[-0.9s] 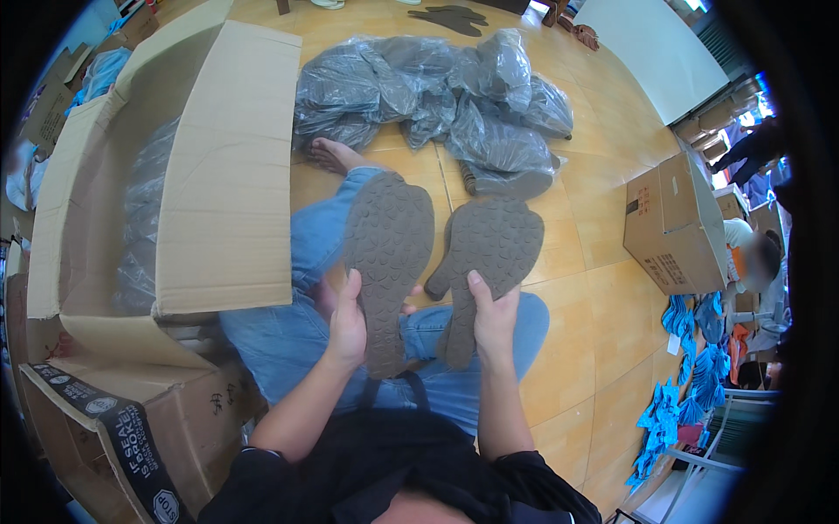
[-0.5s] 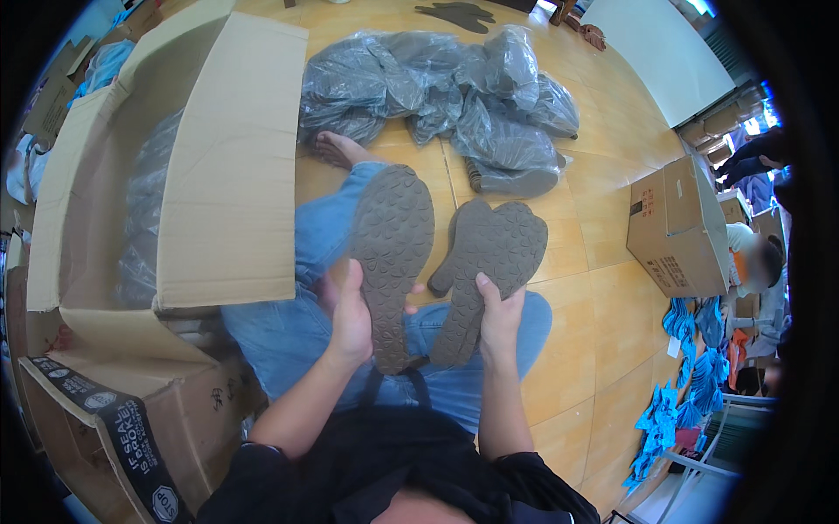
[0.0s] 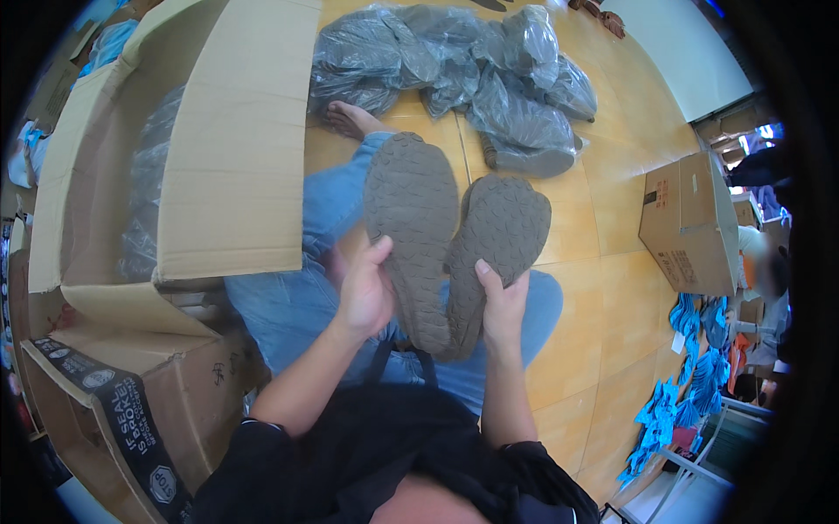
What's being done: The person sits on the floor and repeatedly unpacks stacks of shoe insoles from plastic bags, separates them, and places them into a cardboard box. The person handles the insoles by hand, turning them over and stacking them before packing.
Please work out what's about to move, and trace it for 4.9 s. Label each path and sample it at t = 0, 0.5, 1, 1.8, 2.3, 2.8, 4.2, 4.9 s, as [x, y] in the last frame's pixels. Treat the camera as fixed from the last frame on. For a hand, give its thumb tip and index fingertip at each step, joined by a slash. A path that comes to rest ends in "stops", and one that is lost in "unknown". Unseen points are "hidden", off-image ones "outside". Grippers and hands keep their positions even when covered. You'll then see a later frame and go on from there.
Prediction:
stack of grey-brown insoles: [488, 255] [489, 254] [488, 250] [475, 267] [486, 273] [480, 264] [485, 276] [480, 261]
small bunch of grey-brown insoles: [413, 236] [399, 241] [435, 252] hidden hidden hidden hidden hidden
single grey-brown textured insole: hidden hidden hidden hidden [449, 253] [426, 267] [413, 248] [416, 239]
left hand: [387, 236]/[403, 211] [359, 235]/[403, 229] [399, 244]/[423, 231] [444, 276]/[449, 254] [430, 282]/[396, 210] [402, 297]/[401, 244] [402, 289]/[398, 247] [402, 290]/[397, 249]
right hand: [479, 263]/[500, 238] [491, 260]/[509, 242] [470, 261]/[485, 242] [479, 272]/[496, 249] [482, 269]/[497, 249] [471, 268]/[484, 249] [494, 272]/[523, 255] [479, 267]/[532, 240]

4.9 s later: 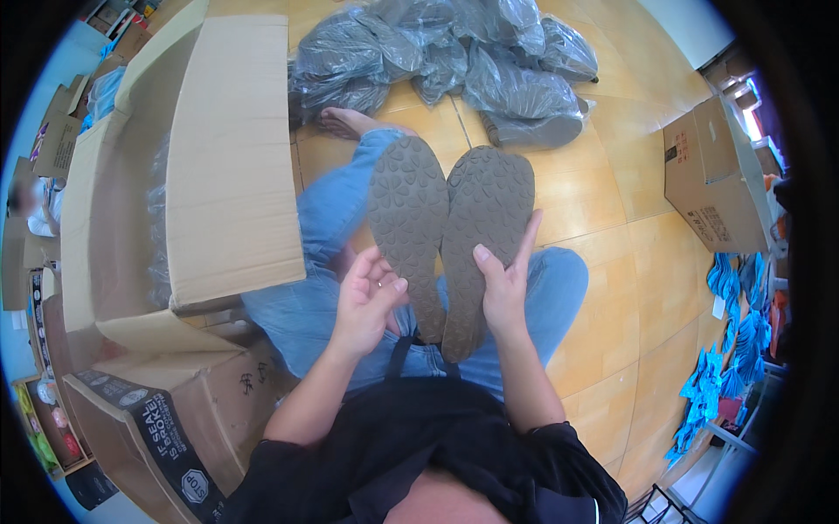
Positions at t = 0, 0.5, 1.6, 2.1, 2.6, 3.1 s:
stack of grey-brown insoles: [480, 242] [478, 245] [476, 231] [423, 215] [433, 183] [423, 177]
single grey-brown textured insole: [409, 229] [401, 232] [101, 488] hidden hidden hidden
pile of grey-brown insoles: [481, 201] [481, 201] [481, 201] [481, 201] [464, 206] [447, 183]
left hand: [400, 282]/[392, 242] [394, 293]/[383, 246] [93, 326]/[79, 283] [423, 219]/[410, 201] [436, 211]/[416, 177] [452, 200]/[407, 185]
right hand: [476, 249]/[535, 213] [474, 259]/[539, 211] [495, 232]/[484, 213] [464, 210]/[488, 188] [465, 190]/[496, 190] [437, 186]/[465, 153]

